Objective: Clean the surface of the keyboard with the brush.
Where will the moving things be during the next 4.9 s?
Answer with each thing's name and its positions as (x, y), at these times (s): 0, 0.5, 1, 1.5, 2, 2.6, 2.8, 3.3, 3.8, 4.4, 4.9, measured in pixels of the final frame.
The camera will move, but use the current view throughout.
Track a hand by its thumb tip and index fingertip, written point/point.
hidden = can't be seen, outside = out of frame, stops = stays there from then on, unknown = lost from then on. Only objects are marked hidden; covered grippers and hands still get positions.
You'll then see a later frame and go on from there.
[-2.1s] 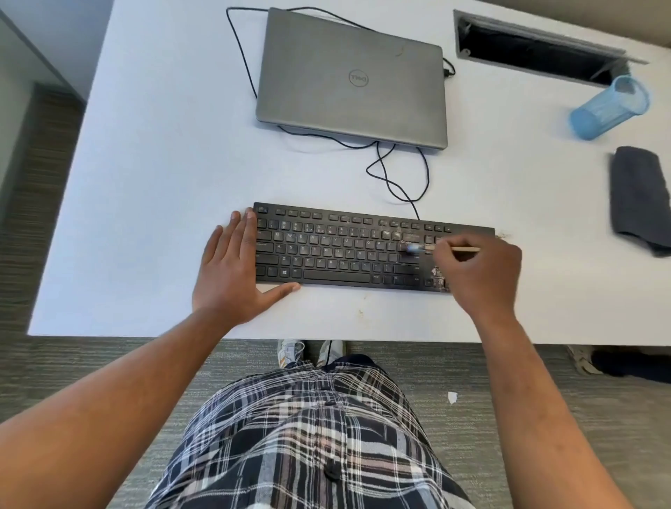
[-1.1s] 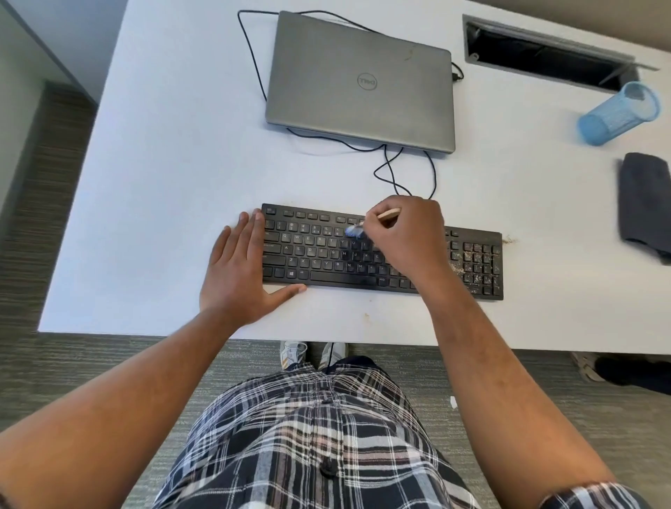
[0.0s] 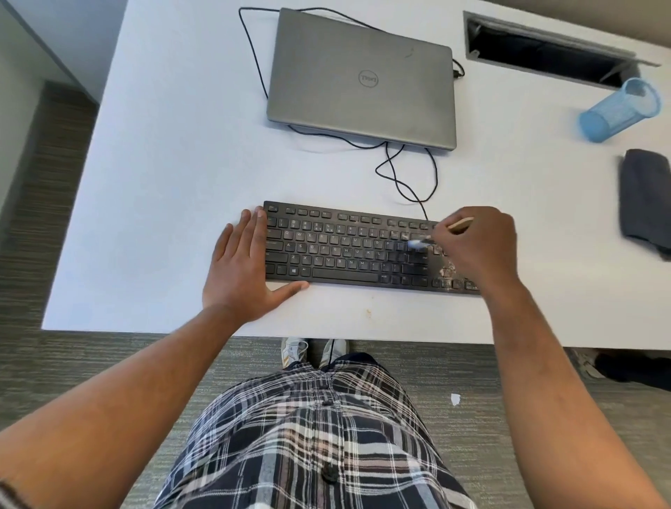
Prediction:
small wooden-handled brush: (440, 233) (385, 222) (382, 233) (396, 232) (361, 250) (362, 253) (382, 262) (360, 268) (389, 243) (378, 275) (365, 263)
right hand: (437, 227)/(438, 234) (383, 217)/(378, 225) (379, 226)/(376, 237) (392, 228)/(389, 237) (361, 253)/(354, 250) (361, 256)/(355, 251) (381, 264)/(376, 260) (360, 269)/(354, 266) (387, 238)/(383, 235) (378, 265)/(372, 278) (365, 257)/(360, 268)

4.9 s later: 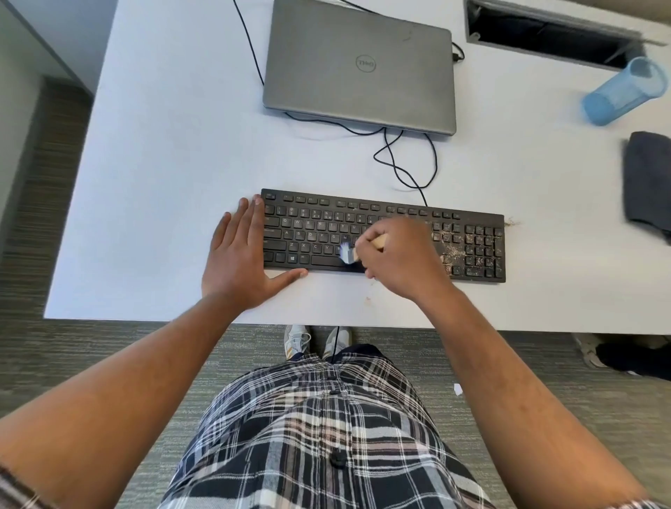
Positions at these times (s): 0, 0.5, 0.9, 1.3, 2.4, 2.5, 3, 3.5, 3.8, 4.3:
small wooden-handled brush: (363, 248) (373, 215) (325, 181) (317, 194) (335, 191) (333, 187) (351, 179) (373, 178) (378, 181) (386, 182)
right hand: (363, 242)/(358, 254) (373, 214)/(367, 214) (323, 172)/(324, 180) (314, 186)/(316, 194) (334, 190)/(328, 189) (331, 184)/(326, 186) (351, 178)/(345, 180) (372, 176)/(368, 175) (377, 180)/(372, 178) (383, 181)/(380, 179)

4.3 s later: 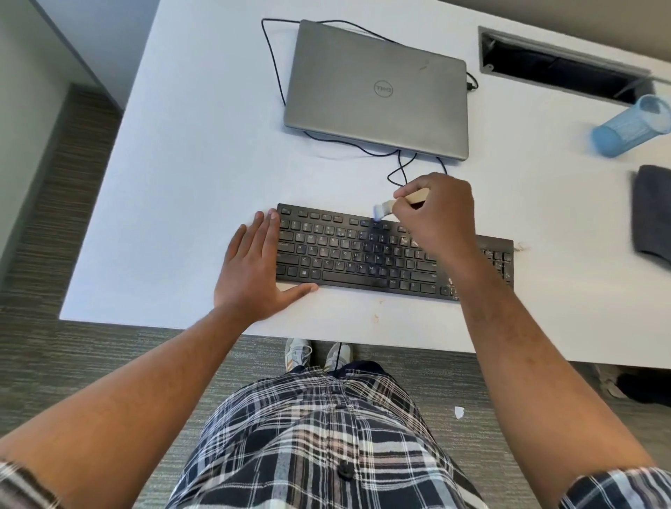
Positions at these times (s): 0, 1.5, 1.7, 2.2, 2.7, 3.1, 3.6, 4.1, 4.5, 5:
small wooden-handled brush: (401, 204) (436, 221) (431, 227) (462, 221) (483, 231) (479, 231) (510, 235) (547, 237) (536, 232) (466, 244)
right hand: (398, 202)/(394, 201) (436, 217)/(432, 216) (431, 224)/(427, 221) (463, 219)/(458, 217) (481, 230)/(480, 227) (479, 230)/(475, 227) (509, 232)/(508, 230) (546, 237)/(540, 235) (538, 231)/(532, 227) (468, 235)/(462, 245)

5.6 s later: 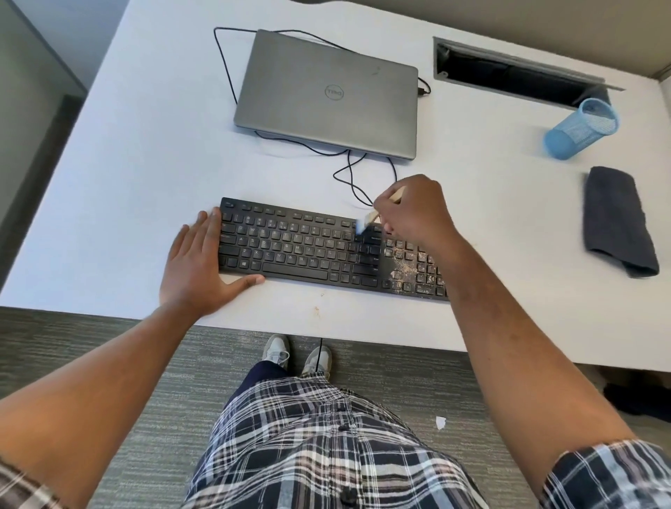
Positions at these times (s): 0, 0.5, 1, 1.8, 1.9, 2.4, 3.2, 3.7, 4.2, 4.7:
small wooden-handled brush: (380, 210) (373, 211) (369, 212) (406, 223) (407, 220) (407, 232) (404, 272) (405, 276) (393, 256) (313, 220)
right hand: (383, 202)/(379, 212) (376, 205)/(373, 211) (373, 204)/(369, 213) (408, 216)/(404, 224) (406, 215)/(402, 223) (410, 227)/(402, 236) (403, 264)/(400, 275) (403, 268)/(400, 278) (395, 250)/(387, 248) (315, 222)/(309, 205)

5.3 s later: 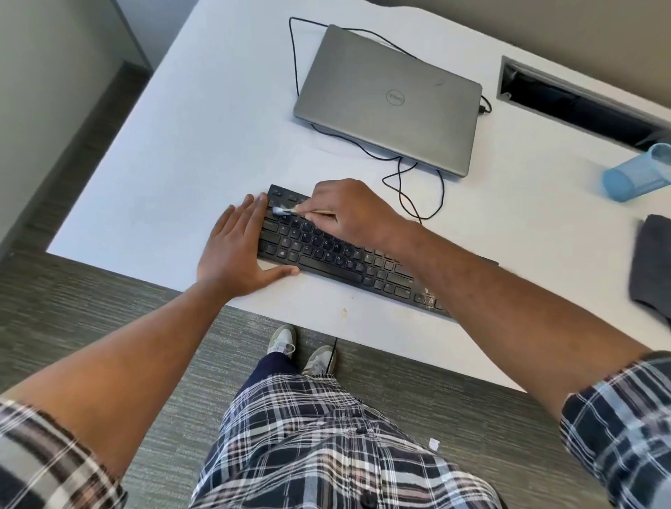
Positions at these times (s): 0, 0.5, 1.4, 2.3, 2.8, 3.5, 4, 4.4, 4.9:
small wooden-handled brush: (301, 212) (364, 232) (425, 236) (321, 201) (314, 205) (309, 218) (310, 239) (327, 223) (331, 223)
right hand: (309, 216)/(298, 210) (369, 235)/(357, 234) (426, 238)/(419, 237) (319, 190)/(323, 198) (309, 198)/(309, 210) (306, 205)/(306, 217) (311, 223)/(310, 236) (327, 209)/(325, 221) (329, 217)/(329, 225)

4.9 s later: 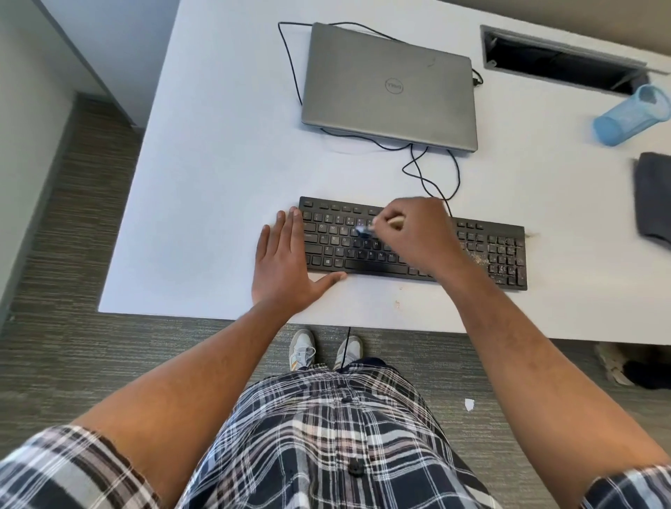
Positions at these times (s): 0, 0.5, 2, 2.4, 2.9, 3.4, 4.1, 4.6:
small wooden-handled brush: (379, 225) (381, 252) (489, 229) (518, 234) (559, 237) (550, 240) (563, 246) (575, 262)
left hand: (346, 271)/(291, 211) (345, 273)/(291, 212) (346, 272)/(292, 210) (357, 277)/(309, 216) (413, 281)/(380, 228) (411, 276)/(379, 228) stops
right hand: (376, 219)/(376, 226) (374, 245)/(378, 254) (492, 228)/(484, 227) (523, 234)/(512, 232) (562, 237)/(553, 235) (558, 240)/(547, 239) (562, 246)/(558, 249) (575, 262)/(568, 266)

